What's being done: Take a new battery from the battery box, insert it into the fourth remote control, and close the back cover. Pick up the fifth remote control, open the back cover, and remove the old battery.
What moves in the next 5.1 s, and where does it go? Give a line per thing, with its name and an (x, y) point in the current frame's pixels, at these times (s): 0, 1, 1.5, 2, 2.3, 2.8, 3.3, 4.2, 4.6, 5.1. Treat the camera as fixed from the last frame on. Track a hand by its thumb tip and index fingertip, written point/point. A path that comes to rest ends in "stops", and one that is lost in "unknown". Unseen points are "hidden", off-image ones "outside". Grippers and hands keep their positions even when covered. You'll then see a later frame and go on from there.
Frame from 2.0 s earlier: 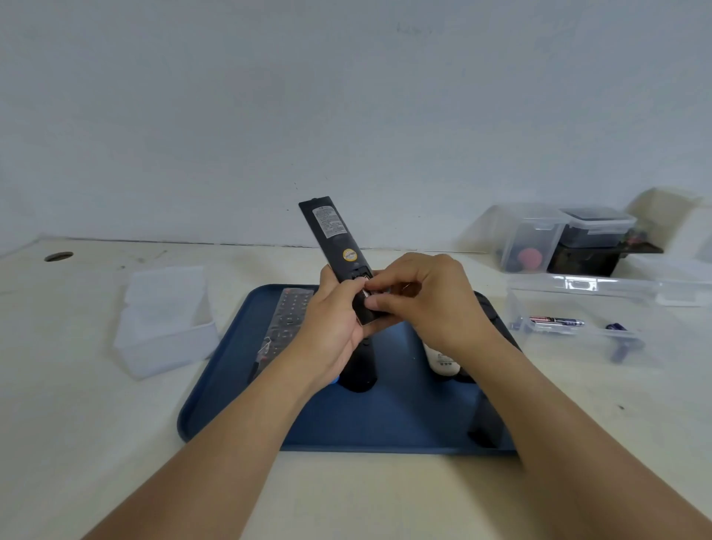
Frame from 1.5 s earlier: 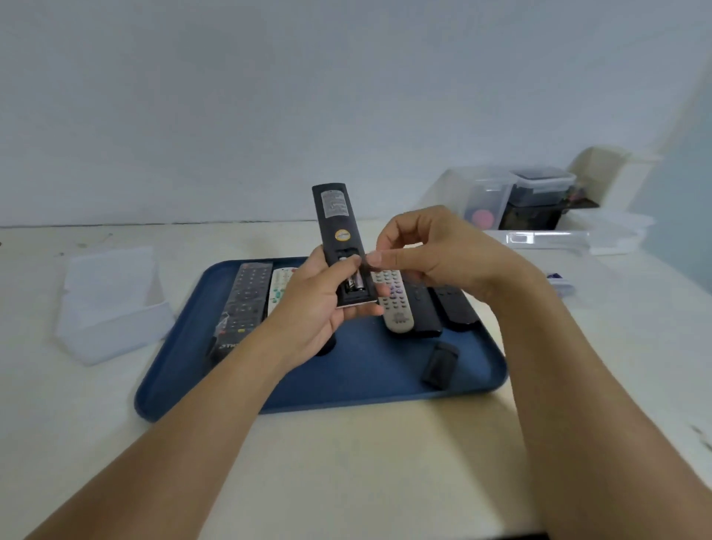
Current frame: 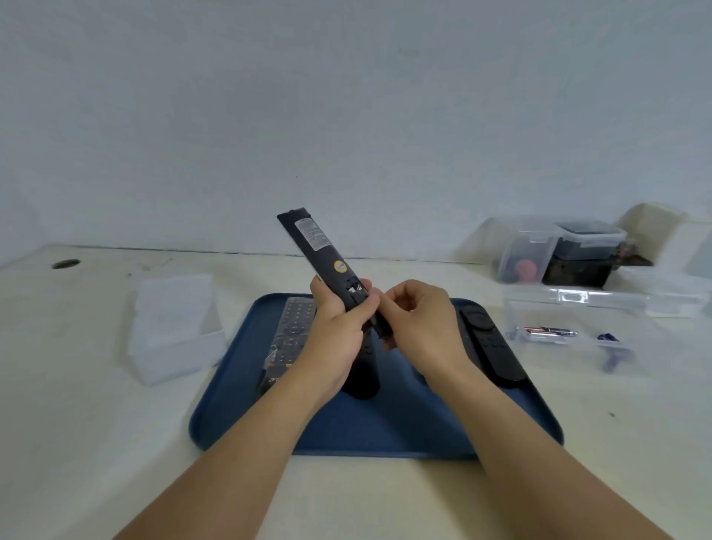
white-faced remote with black back: (334, 267) (351, 284) (353, 285) (364, 280) (401, 295) (405, 336) (420, 355) stops
short black battery cover: (380, 323) (363, 316) (362, 321) hidden hidden hidden hidden hidden hidden hidden
slim black remote: (363, 373) (363, 373) (363, 373) (363, 373) (363, 373) (363, 373) (363, 373) (376, 331) (393, 320) (384, 321)
left hand: (376, 293)/(354, 278) (371, 298)/(380, 281) (362, 293)/(374, 278) (354, 267)/(389, 275) (382, 281)/(413, 286) (352, 330)/(362, 311) (331, 319)/(329, 294) (382, 301)/(409, 317) (391, 305)/(400, 313) (392, 294)/(393, 312)
right hand: (371, 284)/(383, 311) (366, 324)/(360, 287) (370, 334)/(361, 294) (350, 330)/(362, 288) (397, 300)/(390, 310) (406, 327)/(418, 333) (340, 363)/(367, 348) (412, 290)/(394, 281) (397, 293)/(401, 265) (436, 263)/(430, 263)

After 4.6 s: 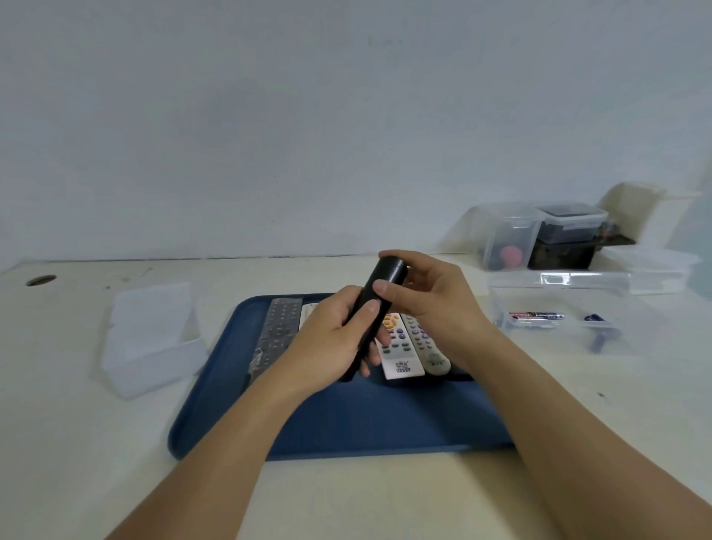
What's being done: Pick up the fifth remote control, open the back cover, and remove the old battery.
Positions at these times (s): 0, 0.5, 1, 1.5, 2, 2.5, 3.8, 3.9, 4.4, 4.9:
slim black remote: (370, 315) (364, 317) (363, 316) (370, 323) (362, 311) (365, 310) (335, 271) (324, 272) (330, 278) (326, 279)
long black back cover: (384, 284) (393, 280) (415, 318) (428, 328) stops
blue AAA battery: hidden hidden (365, 272) (381, 280) hidden hidden hidden hidden (377, 305) (389, 298)
blue AAA battery: hidden hidden (374, 274) hidden hidden hidden (342, 299) (337, 304) (349, 314) (349, 310)
left hand: (373, 300)/(383, 307) (372, 289)/(376, 307) (360, 292)/(371, 301) (379, 291)/(387, 310) (372, 291)/(372, 311) (382, 290)/(376, 315) (337, 266)/(357, 257) (324, 264)/(347, 251) (335, 275)/(359, 261) (334, 274)/(355, 260)
right hand: (378, 287)/(381, 259) (416, 254)/(409, 255) (431, 293)/(438, 303) (388, 275)/(395, 259) (381, 269)/(374, 268) (378, 264)/(375, 257) (340, 299)/(360, 323) (355, 286)/(376, 285) (344, 298)/(347, 296) (354, 297)/(352, 293)

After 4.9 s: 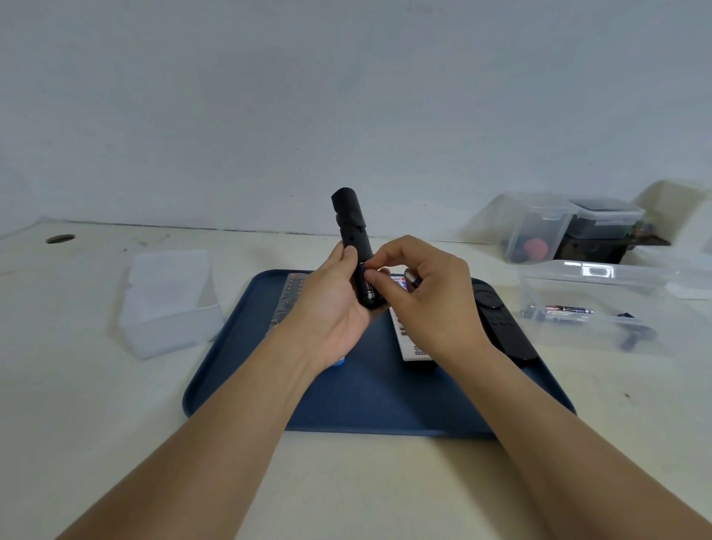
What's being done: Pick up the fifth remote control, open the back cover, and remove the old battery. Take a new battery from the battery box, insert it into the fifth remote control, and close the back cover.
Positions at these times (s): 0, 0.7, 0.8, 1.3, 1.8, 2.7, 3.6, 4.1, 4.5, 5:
slim black remote: (356, 246) (351, 244) (353, 243) (350, 250) (359, 245) (379, 248) (479, 262) (223, 229) (57, 295) (89, 300)
small translucent battery box: (170, 308) (170, 308) (170, 308) (170, 308) (170, 308) (170, 308) (170, 308) (170, 308) (170, 308) (169, 286)
blue AAA battery: (413, 277) (391, 284) (400, 274) (393, 281) (425, 278) (481, 273) (556, 316) (610, 348) hidden hidden
blue AAA battery: (368, 287) (366, 278) (366, 277) (361, 287) (404, 283) (488, 276) (562, 321) (616, 354) hidden hidden
left hand: (355, 250)/(378, 236) (350, 248)/(375, 234) (352, 247)/(376, 232) (350, 254)/(373, 239) (367, 259)/(388, 242) (379, 251)/(400, 237) (495, 264)/(501, 265) (260, 220)/(250, 228) (123, 288)/(91, 286) (141, 312)/(122, 289)
right hand: (376, 274)/(375, 269) (357, 271)/(358, 262) (364, 264)/(370, 249) (371, 270)/(361, 265) (375, 267)/(357, 258) (468, 270)/(454, 254) outside/(656, 277) (292, 266)/(313, 285) (200, 315)/(197, 300) (214, 308)/(190, 289)

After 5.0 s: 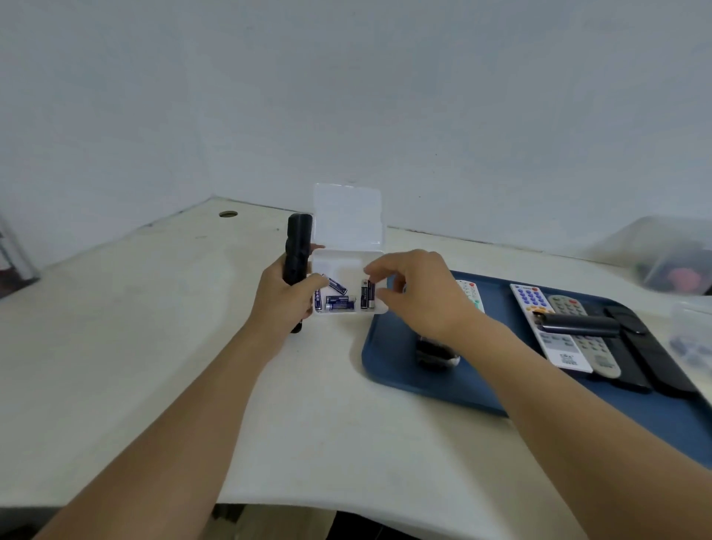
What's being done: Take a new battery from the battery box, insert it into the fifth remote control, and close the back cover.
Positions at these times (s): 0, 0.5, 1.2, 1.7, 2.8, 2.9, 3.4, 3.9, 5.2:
slim black remote: (296, 267) (294, 271) (293, 273) (295, 273) (291, 271) (291, 271) (285, 272) (288, 272) (499, 280)
small translucent battery box: (347, 265) (342, 267) (338, 267) (340, 267) (339, 268) (338, 268) (331, 263) (333, 269) (356, 278)
blue AAA battery: (365, 294) (362, 297) (360, 295) (361, 295) (371, 304) (373, 300) (370, 286) (368, 267) (538, 278)
blue AAA battery: (372, 294) (369, 293) (365, 292) (365, 294) (376, 302) (378, 299) (377, 282) (375, 262) (589, 280)
left hand: (325, 282)/(321, 263) (321, 265)/(319, 257) (320, 267)/(315, 258) (320, 273)/(320, 258) (316, 265)/(314, 257) (316, 264)/(313, 257) (309, 261)/(305, 266) (313, 260)/(307, 273) (499, 262)/(519, 267)
right hand: (383, 289)/(366, 270) (364, 287)/(345, 262) (365, 286)/(354, 280) (365, 286)/(354, 285) (376, 316)/(360, 304) (375, 316)/(359, 305) (370, 299)/(358, 289) (366, 276)/(364, 267) (552, 258)/(549, 269)

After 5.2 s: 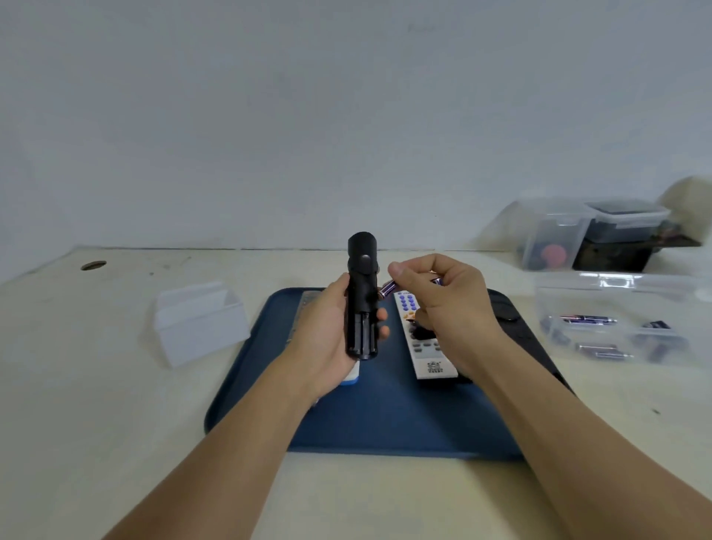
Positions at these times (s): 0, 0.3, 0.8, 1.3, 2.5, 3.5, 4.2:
slim black remote: (362, 295) (363, 283) (364, 283) (353, 280) (347, 273) (340, 261) (362, 259)
blue AAA battery: (388, 288) (371, 306) (361, 309) (353, 301) (359, 301) (357, 292) (373, 296)
blue AAA battery: (435, 282) (423, 289) (412, 300) (401, 302) (411, 281) (370, 291) (384, 293)
left hand: (355, 276)/(382, 277) (351, 277)/(376, 265) (352, 278)/(378, 269) (348, 277)/(372, 266) (363, 294)/(361, 255) (361, 282)/(363, 252) (378, 281)/(388, 261)
right hand: (396, 265)/(399, 277) (371, 284)/(379, 283) (362, 293)/(377, 298) (351, 306)/(351, 291) (402, 276)/(390, 256) (371, 296)/(371, 296) (394, 272)/(398, 279)

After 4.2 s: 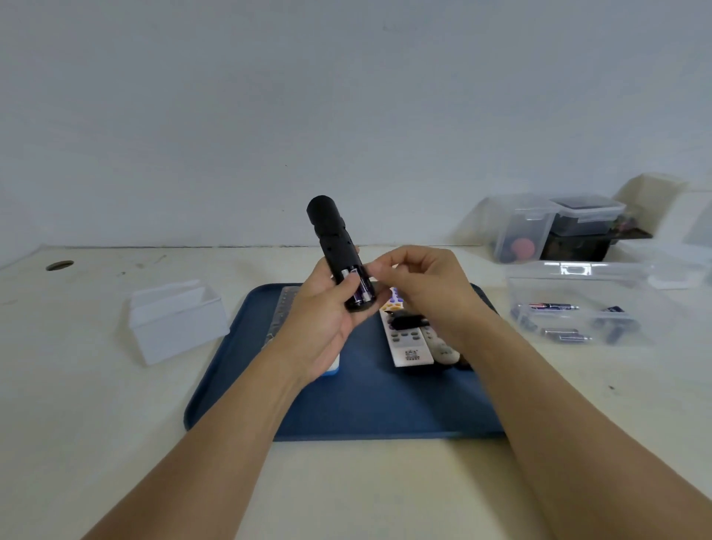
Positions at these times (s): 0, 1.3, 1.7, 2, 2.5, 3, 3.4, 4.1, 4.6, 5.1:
slim black remote: (340, 253) (345, 253) (366, 258) (356, 255) (345, 257) (342, 260) (321, 256) (316, 260) (359, 269) (357, 326)
long black back cover: (407, 321) (371, 264) (373, 276) (364, 277) (358, 280) (351, 279) (336, 278) (335, 271) hidden hidden
left hand: (357, 274)/(366, 255) (350, 263)/(369, 239) (364, 268)/(390, 247) (349, 256)/(386, 257) (345, 258)/(369, 236) (351, 256)/(361, 235) (322, 251)/(337, 234) (309, 247)/(277, 216) (316, 254)/(296, 233) (329, 283)/(333, 281)
right hand: (371, 265)/(376, 271) (368, 253)/(373, 255) (364, 255)/(378, 246) (356, 265)/(364, 257) (345, 273)/(354, 263) (343, 282)/(351, 269) (350, 280)/(343, 288) (360, 276)/(344, 270) (366, 274)/(363, 277) (353, 353)/(360, 345)

